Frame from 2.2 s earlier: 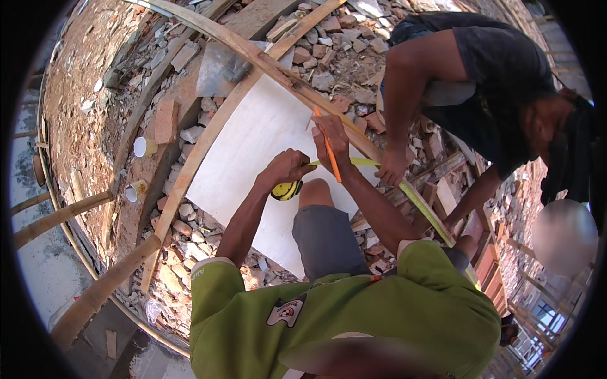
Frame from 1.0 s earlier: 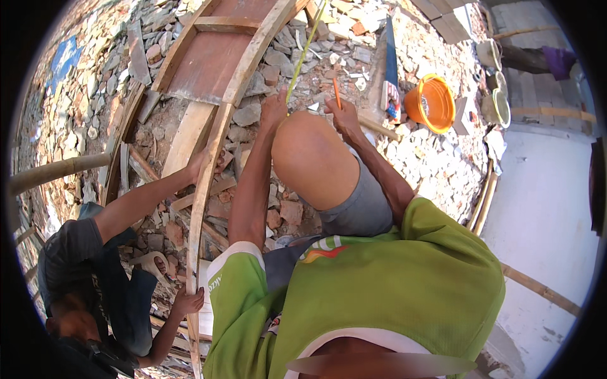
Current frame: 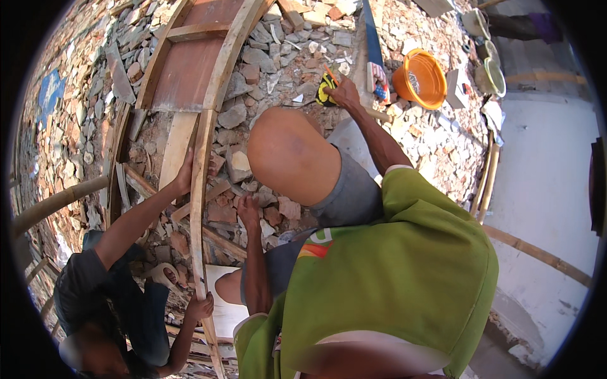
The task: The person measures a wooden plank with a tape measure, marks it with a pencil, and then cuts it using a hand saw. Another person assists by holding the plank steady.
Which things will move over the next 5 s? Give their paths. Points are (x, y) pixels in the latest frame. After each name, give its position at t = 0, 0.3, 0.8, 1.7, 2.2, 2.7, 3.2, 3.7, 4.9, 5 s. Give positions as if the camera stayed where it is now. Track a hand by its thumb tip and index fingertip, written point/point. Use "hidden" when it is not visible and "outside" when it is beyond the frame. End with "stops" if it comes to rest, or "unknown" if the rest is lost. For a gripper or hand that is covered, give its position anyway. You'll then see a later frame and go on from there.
yellow tape measure: (327, 90) (332, 75) stops
orange pencil: (333, 77) (343, 63) hidden hidden hidden hidden hidden hidden hidden hidden
hand saw with white handle: (374, 52) (374, 52) (383, 42) (387, 35) (343, 182) outside outside outside outside outside
left hand: (246, 196)/(245, 193) (244, 218)/(245, 215) (244, 232)/(243, 229) (358, 336)/(349, 332) (416, 333)/(412, 330) (401, 373)/(397, 368) outside outside outside outside
right hand: (315, 86)/(331, 77) (339, 70)/(350, 68) (368, 78)/(373, 78) (381, 24)/(387, 34) (350, 100)/(369, 115) outside outside outside outside outside

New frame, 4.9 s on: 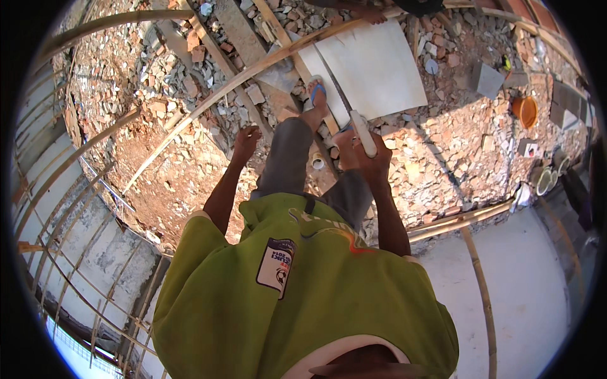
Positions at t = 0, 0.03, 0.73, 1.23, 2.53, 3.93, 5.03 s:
hand saw with white handle: (346, 102) (346, 102) (347, 92) (315, 65) (311, 68) (311, 64) (307, 60)
long wooden plank: (289, 48) (289, 48) (289, 48) (293, 43) (294, 36) (298, 33) (296, 31)
left hand: (257, 132)/(257, 128) (255, 139)/(255, 136) (244, 127)/(243, 123) (296, 52)/(287, 37) (295, 35)/(289, 38) (295, 31)/(294, 29) (290, 28)/(288, 29)
right hand: (359, 142)/(363, 133) (359, 141)/(362, 132) (356, 128)/(362, 119) (322, 84)/(325, 76) (318, 88)/(323, 78) (319, 87)/(323, 77) (315, 81)/(319, 72)

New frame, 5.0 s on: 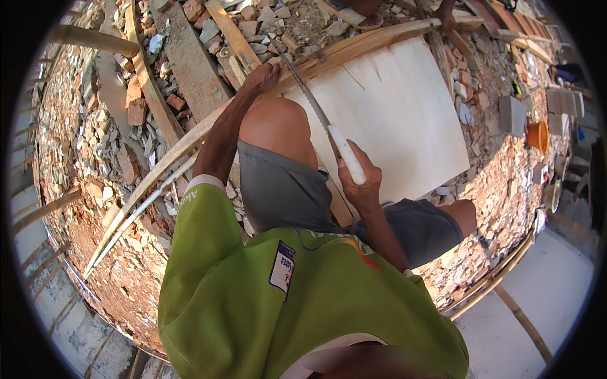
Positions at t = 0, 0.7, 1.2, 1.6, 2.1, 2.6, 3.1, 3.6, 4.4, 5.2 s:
hand saw with white handle: (322, 117) (334, 137) (310, 96) (316, 99) (313, 86) (308, 89) (308, 77) (301, 81) (318, 112) (341, 153)
left hand: (276, 72)/(272, 74) (278, 74)/(274, 77) (284, 93)/(270, 75) (282, 95)/(271, 78) (285, 90)/(273, 74) (279, 90)/(267, 73) (274, 91)/(271, 76) (285, 79)/(277, 65) (286, 94)/(274, 78) (278, 97)/(268, 81)
right hand: (341, 163)/(347, 143) (354, 184)/(362, 162) (318, 132)/(324, 112) (337, 140)/(343, 119) (327, 119)/(332, 99) (324, 126)/(331, 105) (311, 117)/(323, 90) (304, 117)/(311, 92) (333, 151)/(339, 132) (366, 201)/(371, 178)

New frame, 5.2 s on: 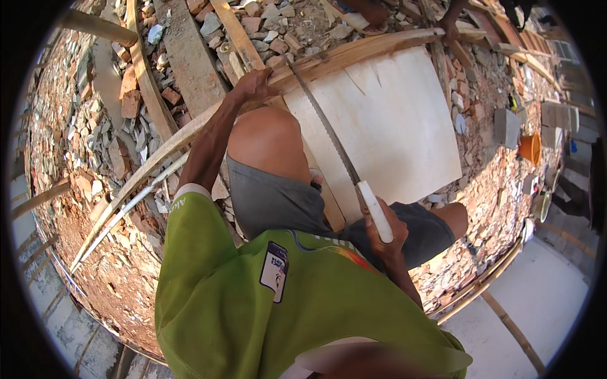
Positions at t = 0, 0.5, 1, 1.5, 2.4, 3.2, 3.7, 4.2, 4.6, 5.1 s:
hand saw with white handle: (343, 156) (345, 152) (344, 150) (335, 135) (339, 149) (322, 105) (327, 119) (324, 117) (308, 73) (304, 69)
right hand: (366, 206)/(372, 183) (366, 199)/(373, 177) (368, 213)/(378, 193) (353, 183)/(364, 159) (365, 201)/(369, 180) (342, 153)/(348, 134) (343, 163)/(350, 143) (341, 166)/(348, 144) (315, 105)/(321, 87) (312, 99)/(317, 83)

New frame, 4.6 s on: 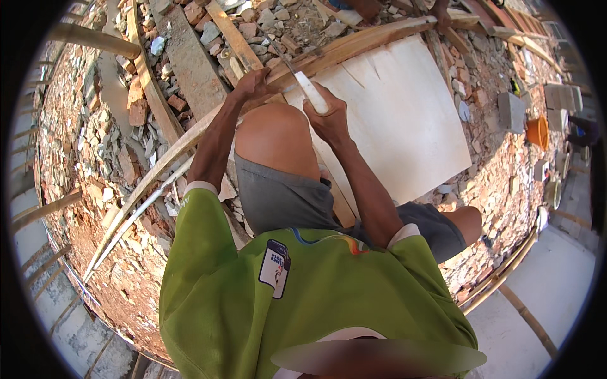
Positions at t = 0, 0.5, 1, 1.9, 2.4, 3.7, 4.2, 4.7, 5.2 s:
hand saw with white handle: (295, 73) (291, 69) (295, 76) (294, 66) (290, 73) (326, 122) (298, 100) (305, 92) (302, 86)
right hand: (305, 103)/(309, 85) (302, 97)/(305, 81) (309, 108)/(313, 92) (303, 91)/(305, 75) (303, 104)/(307, 87) (349, 168)/(352, 149) (341, 156)/(344, 136) (320, 125)/(322, 107) (317, 117)/(321, 99)

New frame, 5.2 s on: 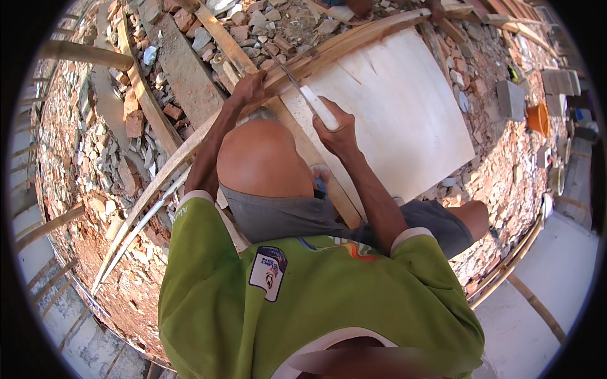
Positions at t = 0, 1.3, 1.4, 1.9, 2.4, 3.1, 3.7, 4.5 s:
hand saw with white handle: (299, 86) (335, 152) (305, 91) (304, 82) (288, 66) (333, 153) (321, 135) (330, 149)
long wooden plank: (273, 82) (265, 89) (277, 81) (281, 79) (273, 83) (266, 88) (267, 93) (262, 85)
left hand: (275, 92)/(264, 76) (266, 103)/(256, 85) (271, 91)/(264, 76) (273, 95)/(262, 79) (275, 96)/(263, 80) (265, 99)/(258, 86) (270, 103)/(259, 88) (266, 100)/(254, 85)
right hand: (316, 117)/(319, 98) (360, 190)/(359, 169) (324, 132)/(325, 112) (314, 119)/(317, 100) (301, 103)/(302, 86) (355, 196)/(356, 174) (341, 174)/(342, 151) (350, 189)/(350, 166)

